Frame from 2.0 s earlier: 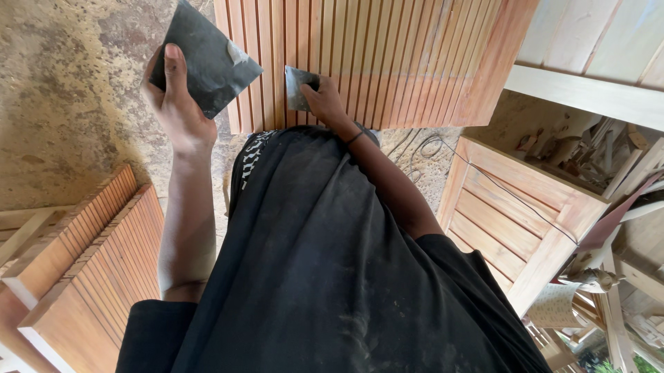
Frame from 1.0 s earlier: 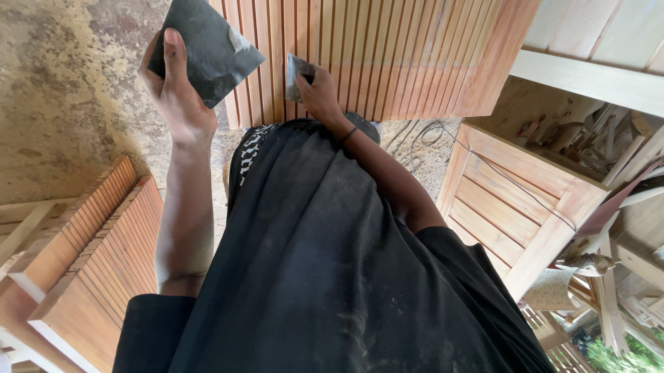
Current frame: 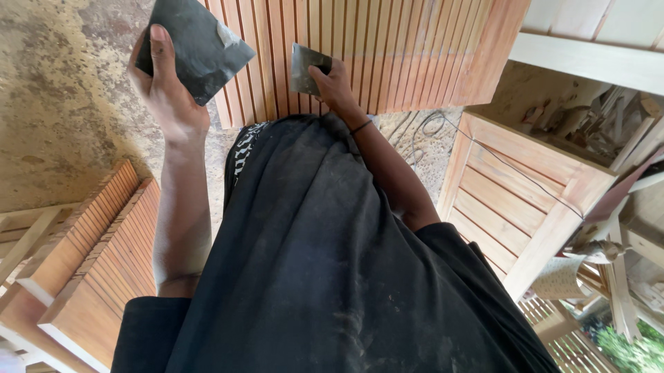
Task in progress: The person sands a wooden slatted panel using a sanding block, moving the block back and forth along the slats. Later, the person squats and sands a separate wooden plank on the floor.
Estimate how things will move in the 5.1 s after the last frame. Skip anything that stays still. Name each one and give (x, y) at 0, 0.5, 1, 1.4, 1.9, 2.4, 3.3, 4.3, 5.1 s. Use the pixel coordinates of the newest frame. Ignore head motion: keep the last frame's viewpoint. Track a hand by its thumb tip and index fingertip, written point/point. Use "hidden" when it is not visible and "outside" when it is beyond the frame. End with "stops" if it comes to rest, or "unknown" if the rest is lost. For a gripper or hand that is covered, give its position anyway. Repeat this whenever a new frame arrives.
large dark metal scraper: (197, 47) (203, 54) (223, 52) (193, 68) (223, 150) (337, 156) (465, 164) (495, 171) (399, 130)
small metal scraper: (309, 69) (297, 75) (300, 71) (307, 46) (345, 76) (386, 107) (527, 164) (509, 185) (463, 205)
left hand: (177, 53)/(163, 26) (169, 51)/(169, 36) (212, 55)/(182, 27) (160, 73)/(154, 73) (223, 160)/(197, 165) (320, 170)/(326, 147) (464, 160)/(467, 134) (524, 158)/(511, 138) (387, 119)/(394, 114)
right hand: (310, 66)/(308, 75) (298, 73)/(297, 71) (304, 71)/(302, 74) (308, 46)/(304, 37) (272, 59)/(277, 65) (392, 111)/(377, 96) (516, 171)/(520, 170) (495, 195)/(500, 191) (470, 201)/(481, 202)

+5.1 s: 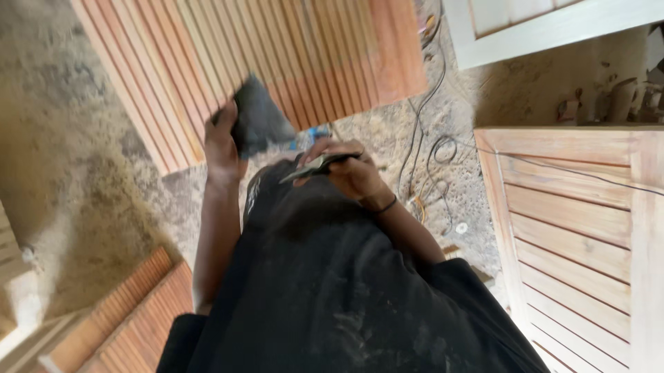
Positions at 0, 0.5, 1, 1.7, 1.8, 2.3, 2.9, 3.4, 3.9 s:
large dark metal scraper: (256, 120) (258, 145) (286, 166) (538, 99) (545, 93) outside outside outside outside
small metal scraper: (316, 166) (288, 168) (345, 156) (612, 118) (610, 113) outside outside outside outside
left hand: (226, 109)/(244, 106) (225, 131)/(242, 121) (259, 160)/(264, 155) (539, 83)/(530, 87) (547, 76)/(541, 84) outside outside outside outside
right hand: (334, 163)/(328, 154) (304, 183)/(283, 171) (356, 172)/(336, 161) (627, 133)/(621, 112) (630, 121)/(621, 100) outside outside outside outside

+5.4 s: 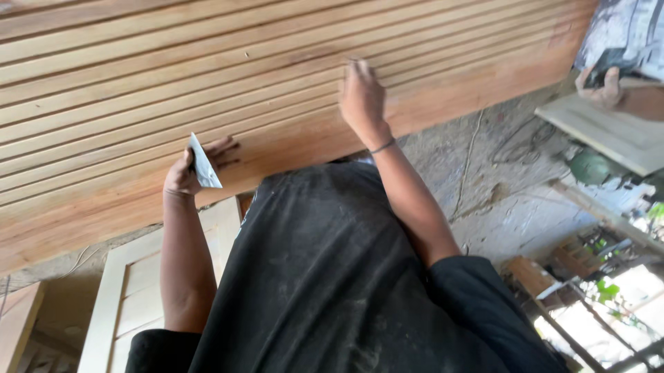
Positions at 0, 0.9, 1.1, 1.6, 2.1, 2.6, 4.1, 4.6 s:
large dark metal scraper: (203, 166) (211, 168) (214, 168) (215, 165) (217, 166) (266, 129) (283, 76) (165, 34)
small metal scraper: (351, 66) (346, 66) (339, 80) (322, 112) (307, 141) (342, 169) (351, 115) (346, 26)
left hand: (183, 150)/(225, 137) (193, 155)/(238, 145) (195, 156)/(239, 147) (198, 156)/(239, 148) (200, 156)/(236, 148) (247, 120)/(253, 139) (253, 63)/(259, 59) (132, 15)/(156, 10)
right hand: (345, 79)/(350, 58) (344, 74)/(348, 57) (313, 74)/(316, 53) (294, 95)/(287, 72) (315, 157)/(304, 129) (337, 176)/(325, 163) (352, 120)/(345, 97) (353, 39)/(346, 11)

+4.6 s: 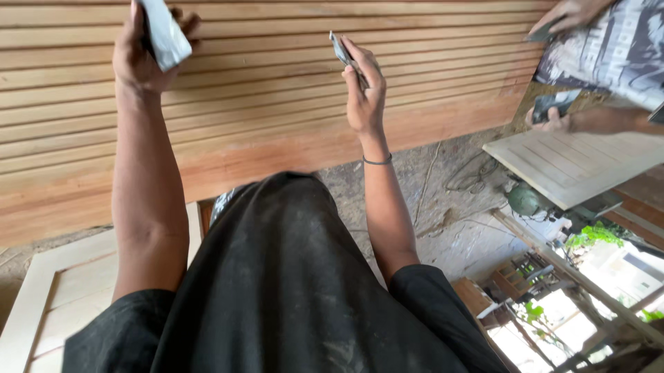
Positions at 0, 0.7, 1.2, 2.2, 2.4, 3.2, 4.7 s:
large dark metal scraper: (164, 33) (167, 49) (169, 53) (168, 46) (172, 48) (173, 29) (248, 164)
small metal scraper: (344, 54) (315, 12) (323, 12) outside outside outside outside
left hand: (133, 10)/(159, 9) (142, 27)/(187, 32) (145, 32)/(191, 40) (145, 26)/(193, 34) (149, 25)/(198, 30) (145, 14)/(183, 12) (235, 147)/(249, 147)
right hand: (349, 67)/(346, 42) (313, 32)/outside (319, 28)/outside (323, 22)/outside (331, 17)/outside (327, 17)/outside outside

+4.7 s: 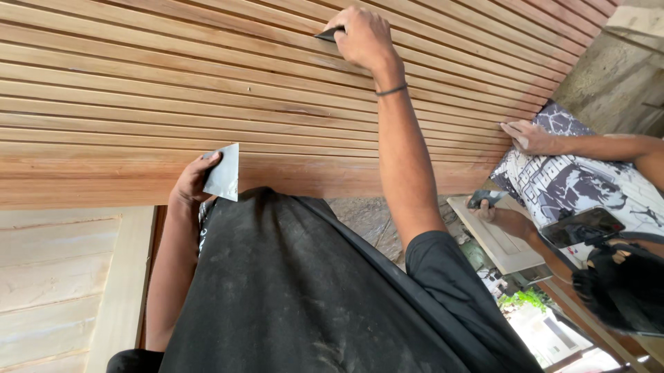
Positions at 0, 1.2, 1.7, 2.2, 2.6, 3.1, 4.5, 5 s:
large dark metal scraper: (223, 173) (197, 160) (110, 245) (56, 214) (74, 165) (90, 178) (76, 116) (71, 109)
small metal scraper: (331, 34) hidden hidden hidden (155, 180) (197, 199) (232, 19) (237, 13)
left hand: (215, 153)/(229, 156) (151, 162)/(166, 142) (70, 250)/(81, 228) outside/(13, 196) (20, 162)/(35, 149) (58, 168)/(72, 190) (35, 100)/(58, 108) (33, 91)/(58, 114)
right hand: (339, 30)/(327, 25) (329, 159)/(314, 148) outside (204, 19)/(206, 10) (184, 192)/(149, 180) (202, 215)/(165, 204) (237, 26)/outside (242, 24)/outside

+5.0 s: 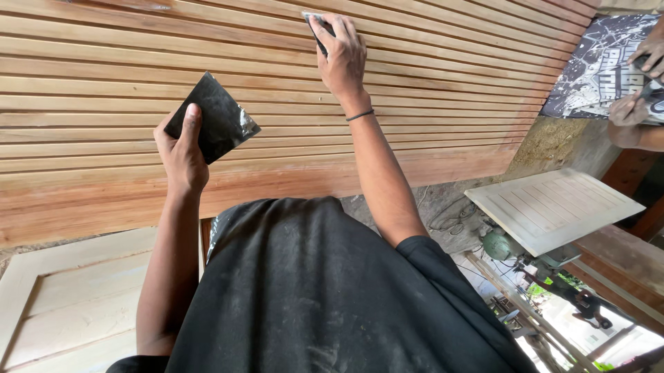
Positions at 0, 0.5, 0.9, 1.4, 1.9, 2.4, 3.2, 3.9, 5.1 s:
large dark metal scraper: (214, 118) (224, 111) (222, 110) (220, 108) (255, 139) (281, 227) (371, 213) (440, 231) (400, 209)
small metal scraper: (316, 29) (318, 26) (330, 25) (288, 38) (325, 175) (378, 209) (428, 210) (466, 218) (463, 241)
left hand: (192, 105)/(202, 124) (205, 98)/(214, 115) (204, 94)/(213, 115) (192, 99)/(191, 94) (228, 128)/(232, 118) (278, 213)/(282, 203) (372, 204)/(372, 188) (449, 220)/(442, 206) (399, 215)/(397, 213)
right hand: (319, 38)/(311, 15) (322, 38)/(313, 16) (332, 33)/(324, 13) (291, 43)/(280, 25) (334, 183)/(318, 170) (362, 212)/(373, 181) (425, 213)/(426, 202) (457, 232)/(460, 226) (454, 244)/(469, 247)

